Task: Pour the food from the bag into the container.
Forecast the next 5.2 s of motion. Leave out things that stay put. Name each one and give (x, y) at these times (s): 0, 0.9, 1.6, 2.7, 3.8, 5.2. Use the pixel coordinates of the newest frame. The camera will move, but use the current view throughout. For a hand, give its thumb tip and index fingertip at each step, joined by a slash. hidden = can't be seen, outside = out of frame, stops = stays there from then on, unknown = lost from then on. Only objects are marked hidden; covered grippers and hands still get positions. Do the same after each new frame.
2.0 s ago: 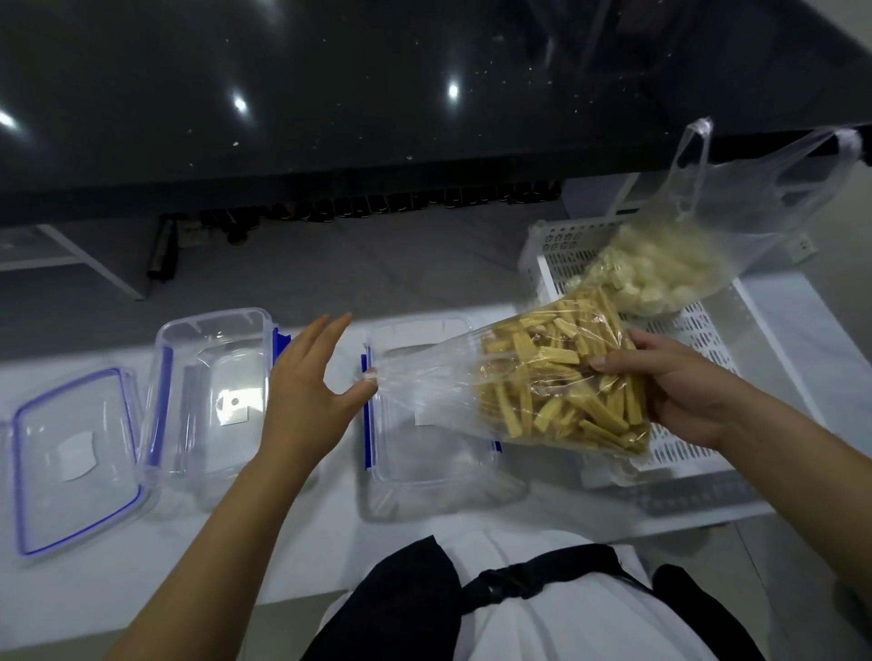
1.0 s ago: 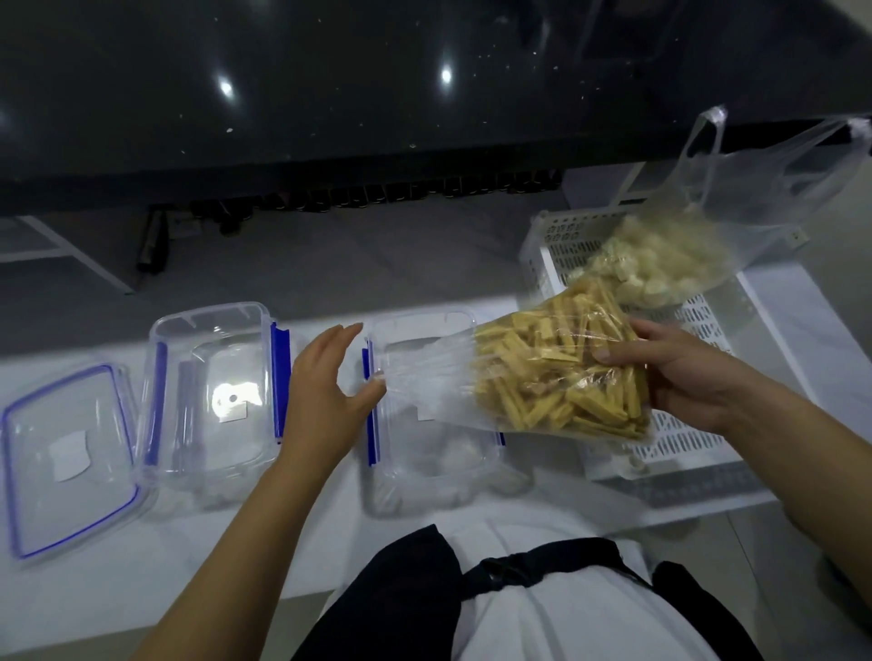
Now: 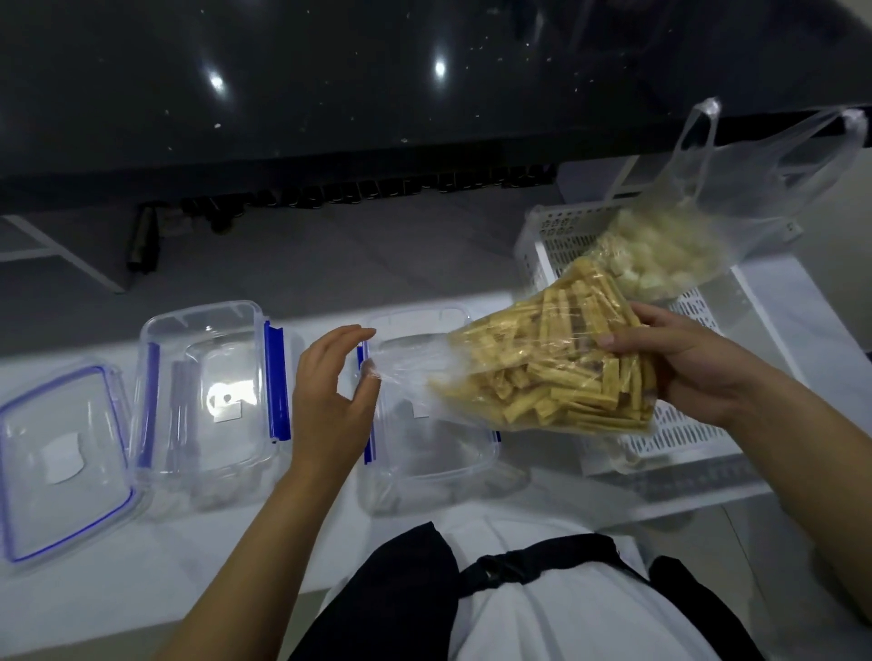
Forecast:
clear plastic bag of yellow sticks: (534, 357) (523, 354) (529, 352) (507, 327) (468, 323) (468, 328)
left hand: (369, 361)/(365, 330) (366, 365)/(367, 342) (388, 390)/(389, 378) (373, 393)/(376, 385) (391, 411)/(394, 397) (430, 387)/(391, 314)
right hand: (601, 351)/(576, 317) (589, 336)/(568, 307) (594, 333)/(574, 296) (551, 299)/(532, 262) (479, 303)/(472, 264) (472, 297)/(463, 269)

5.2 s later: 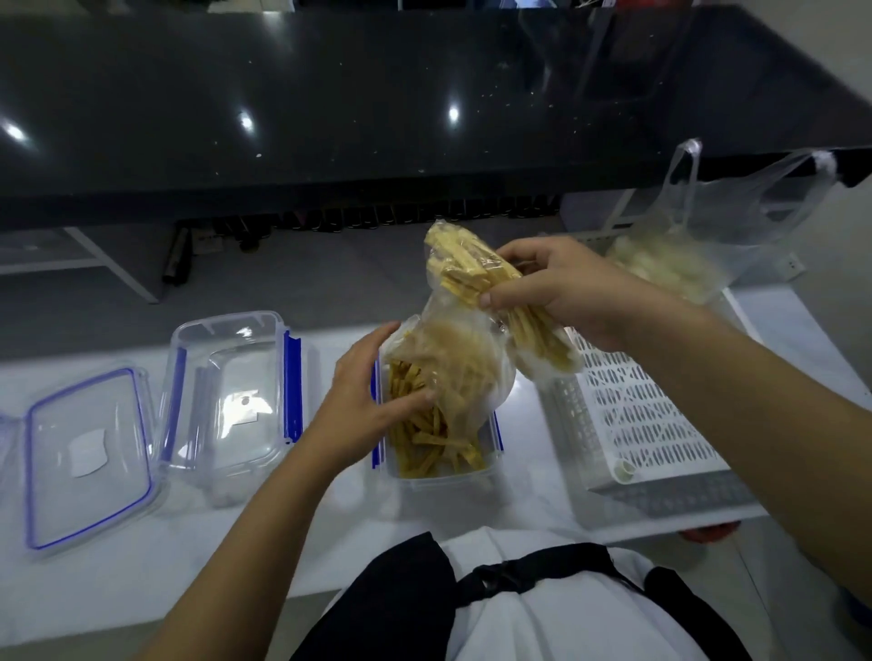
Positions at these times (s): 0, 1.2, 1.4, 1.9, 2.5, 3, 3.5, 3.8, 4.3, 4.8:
clear plastic bag of yellow sticks: (474, 334) (454, 354) (443, 363) (441, 358) (436, 365) (448, 347) (444, 331) (441, 336) (451, 329) (466, 322)
left hand: (438, 388)/(404, 321) (397, 265)/(408, 266) (391, 266)/(403, 265) (372, 258)/(386, 257) (386, 306)/(397, 288) (401, 314)/(402, 322) (396, 301)/(402, 312) (422, 364)/(427, 347) (440, 343)/(454, 335) (362, 360)/(373, 345)
right hand: (478, 305)/(471, 280) (455, 350)/(454, 299) (479, 374)/(479, 324) (522, 354)/(520, 354) (500, 376)/(519, 342) (517, 359)/(511, 363) (510, 342)/(525, 334) (443, 397)/(457, 348) (425, 390)/(447, 336) (489, 368)/(486, 337)

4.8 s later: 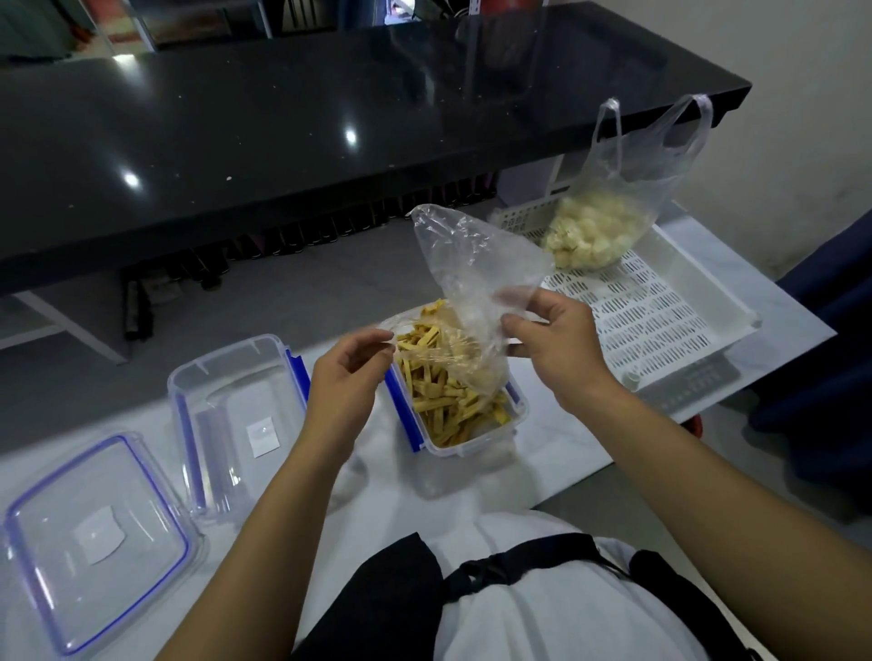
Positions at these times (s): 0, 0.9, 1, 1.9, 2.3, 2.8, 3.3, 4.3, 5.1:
clear plastic bag of yellow sticks: (474, 286) (439, 288) (426, 281) (425, 250) (440, 242) (428, 243) (424, 247) (530, 303) (633, 301)
left hand: (385, 348)/(392, 331) (450, 305)/(442, 291) (433, 296)/(426, 280) (426, 265)/(406, 262) (446, 261)/(425, 259) (432, 258)/(414, 254) (423, 271)/(410, 256) (526, 303)/(536, 259) (489, 348)/(465, 309)
right hand: (504, 321)/(495, 295) (476, 315)/(476, 282) (496, 331)/(502, 310) (498, 371)/(496, 358) (494, 360)/(485, 343) (486, 310)/(483, 305) (478, 320)/(471, 316) (543, 335)/(556, 263) (654, 329)/(669, 283)

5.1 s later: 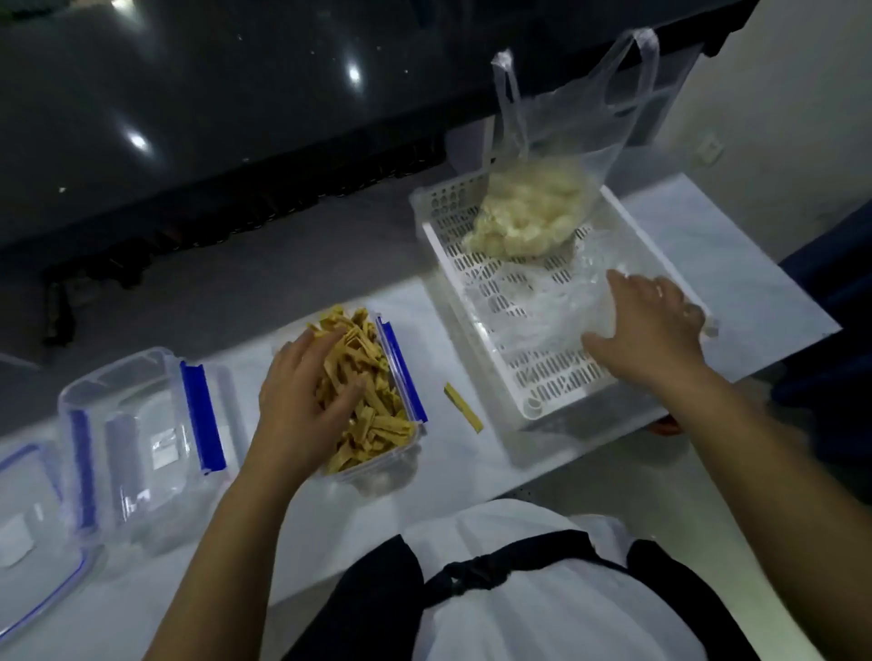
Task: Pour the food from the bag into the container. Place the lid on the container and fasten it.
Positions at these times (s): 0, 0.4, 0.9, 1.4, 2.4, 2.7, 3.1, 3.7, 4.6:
clear plastic bag of yellow sticks: (565, 300) (583, 293) stops
clear lid with blue rim and label: (27, 540) (27, 540) (27, 540) (27, 540) (27, 540) (37, 531) (34, 552) outside (319, 309)
single yellow food stick: (463, 408) (463, 408) (463, 408) (447, 429) hidden hidden hidden hidden hidden
left hand: (362, 373)/(342, 326) (345, 429)/(292, 379) (328, 522)/(275, 465) (315, 539)/(292, 463) (21, 603)/outside outside outside outside (219, 372)/(179, 324)
right hand: (582, 337)/(611, 277) (419, 430)/(403, 384) (460, 483)/(450, 422) (450, 453)/(436, 422) (214, 556)/(185, 489) (227, 542)/(204, 480) (223, 530)/(201, 470) (9, 484)/(7, 426) (359, 315)/(354, 257)

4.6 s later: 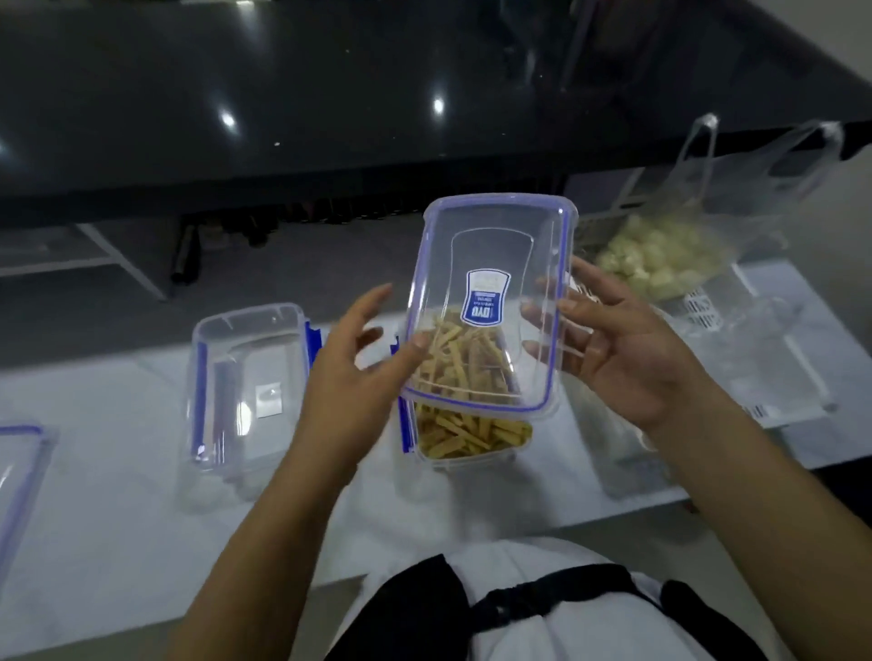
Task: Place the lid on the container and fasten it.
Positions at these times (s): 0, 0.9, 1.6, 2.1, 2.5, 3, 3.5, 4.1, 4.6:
clear container with blue latches: (466, 395) (466, 395) (455, 381) (457, 409) (461, 406) (468, 404) (469, 410) (463, 408) (467, 400)
clear lid with blue rim and label: (486, 300) (543, 383) (535, 437) (479, 380) (474, 418) (466, 399) (467, 404) (467, 397) (466, 389)
left hand: (425, 331)/(397, 281) (535, 404)/(536, 347) (401, 325)/(405, 308) (392, 360)/(394, 340) (369, 366)/(385, 344) (367, 369)/(379, 341) (384, 358)/(385, 337) (434, 404)/(396, 363) (423, 390)/(403, 363)
right hand: (560, 310)/(551, 259) (527, 383)/(549, 306) (484, 454)/(539, 355) (427, 402)/(477, 308) (435, 450)/(467, 355) (407, 412)/(450, 333) (407, 413)/(457, 335) (457, 395)/(478, 338) (506, 392)/(521, 357)

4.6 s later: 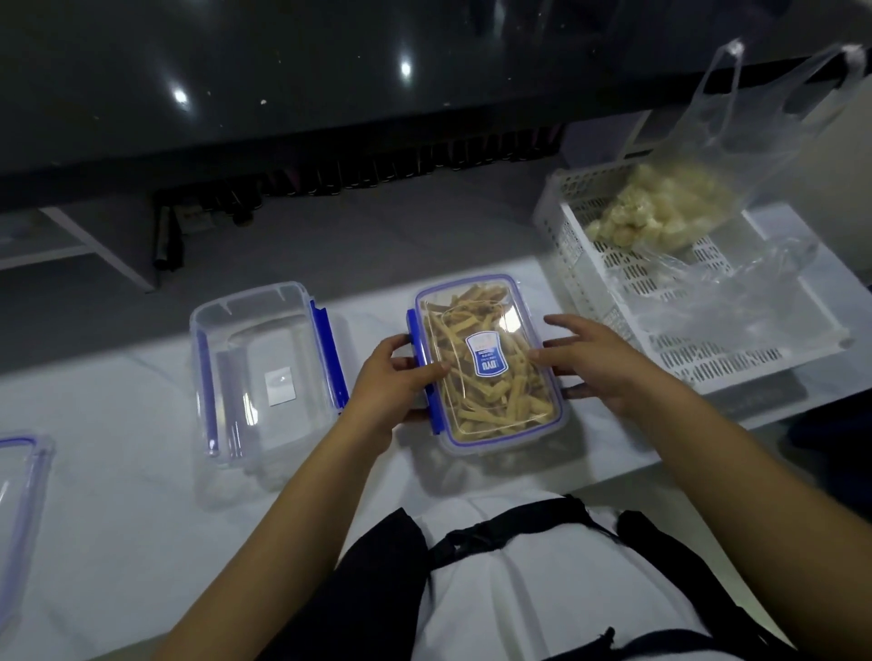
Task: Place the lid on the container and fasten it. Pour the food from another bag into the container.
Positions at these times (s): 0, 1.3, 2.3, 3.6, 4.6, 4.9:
clear container with blue latches: (486, 368) (497, 335) stops
clear lid with blue rim and label: (486, 357) (484, 336) stops
handled plastic bag of pale round slices: (674, 191) (674, 191) (674, 191) (783, 142) (448, 281) (372, 292)
left hand: (445, 360)/(418, 335) (490, 458)/(456, 343) (545, 348)/(509, 262) outside unknown
right hand: (529, 356)/(538, 320) (495, 453)/(492, 360) (657, 310)/(660, 248) outside (612, 288)/(478, 349) (490, 291)/(387, 324)

